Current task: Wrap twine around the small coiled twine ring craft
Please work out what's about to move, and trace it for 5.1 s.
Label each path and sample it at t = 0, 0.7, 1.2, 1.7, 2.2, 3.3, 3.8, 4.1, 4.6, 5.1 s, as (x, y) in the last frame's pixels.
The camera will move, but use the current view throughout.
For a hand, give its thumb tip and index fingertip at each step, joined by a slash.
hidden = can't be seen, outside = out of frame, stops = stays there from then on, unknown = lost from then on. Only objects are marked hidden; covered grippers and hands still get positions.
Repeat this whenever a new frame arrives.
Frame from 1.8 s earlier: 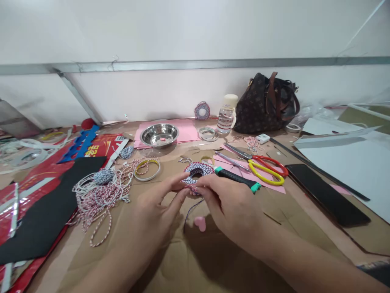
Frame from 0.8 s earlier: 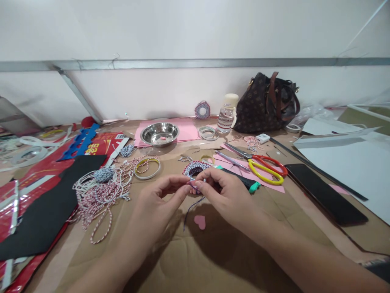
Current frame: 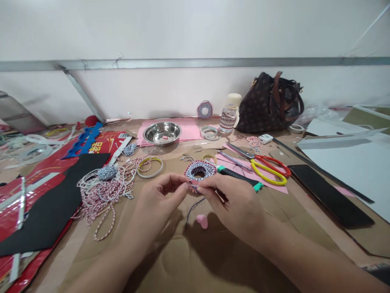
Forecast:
left hand: (191, 184)/(190, 185) (192, 185)/(192, 186) (190, 186)/(190, 188) (190, 188)/(188, 188) (190, 183)/(187, 184) (191, 188)/(194, 190) (183, 184)/(185, 188) (186, 186)/(193, 182) (188, 190)/(196, 192) (183, 191)/(188, 192)

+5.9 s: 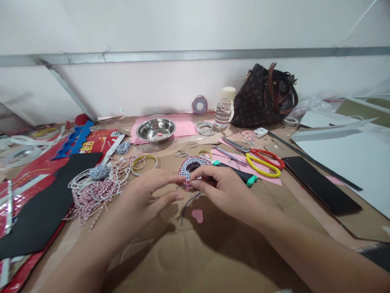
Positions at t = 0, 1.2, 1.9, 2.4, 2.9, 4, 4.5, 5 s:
small pink paper heart: (188, 186) (195, 210) (198, 201) (205, 194) (204, 194) (198, 192) stops
short dark string: (187, 202) (197, 197) (195, 198) (195, 201) (197, 200) hidden (185, 206) (183, 214)
left hand: (181, 192)/(187, 182) (191, 207)/(195, 215) (190, 210)/(193, 220) (188, 211)/(190, 218) (189, 207)/(190, 218) (200, 194)/(201, 203) (199, 188)/(197, 197) (198, 191)/(197, 195)
right hand: (192, 183)/(187, 184) (199, 199)/(201, 215) (199, 201)/(204, 207) (208, 191)/(210, 195) (244, 164)/(241, 167) (200, 195)/(197, 202) (222, 158)/(218, 159) (204, 189)/(197, 190)

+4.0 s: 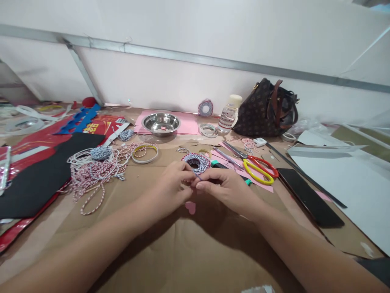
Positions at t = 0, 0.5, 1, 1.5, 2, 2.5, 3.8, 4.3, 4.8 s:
short dark string: hidden (181, 195) (177, 203) (181, 196) (189, 194) hidden (196, 185) (182, 191) (193, 188)
left hand: (197, 186)/(197, 195) (197, 180)/(193, 189) (195, 184)/(193, 188) (193, 180)/(194, 183) (196, 181)/(205, 182) (199, 181)/(201, 177) (202, 174)/(201, 179) (200, 174)/(197, 172) (195, 176)/(202, 177)
right hand: (197, 186)/(193, 192) (223, 155)/(219, 156) (201, 183)/(194, 182) (197, 182)/(200, 190) (197, 183)/(199, 189) (203, 168)/(209, 180) (202, 176)/(204, 177) stops

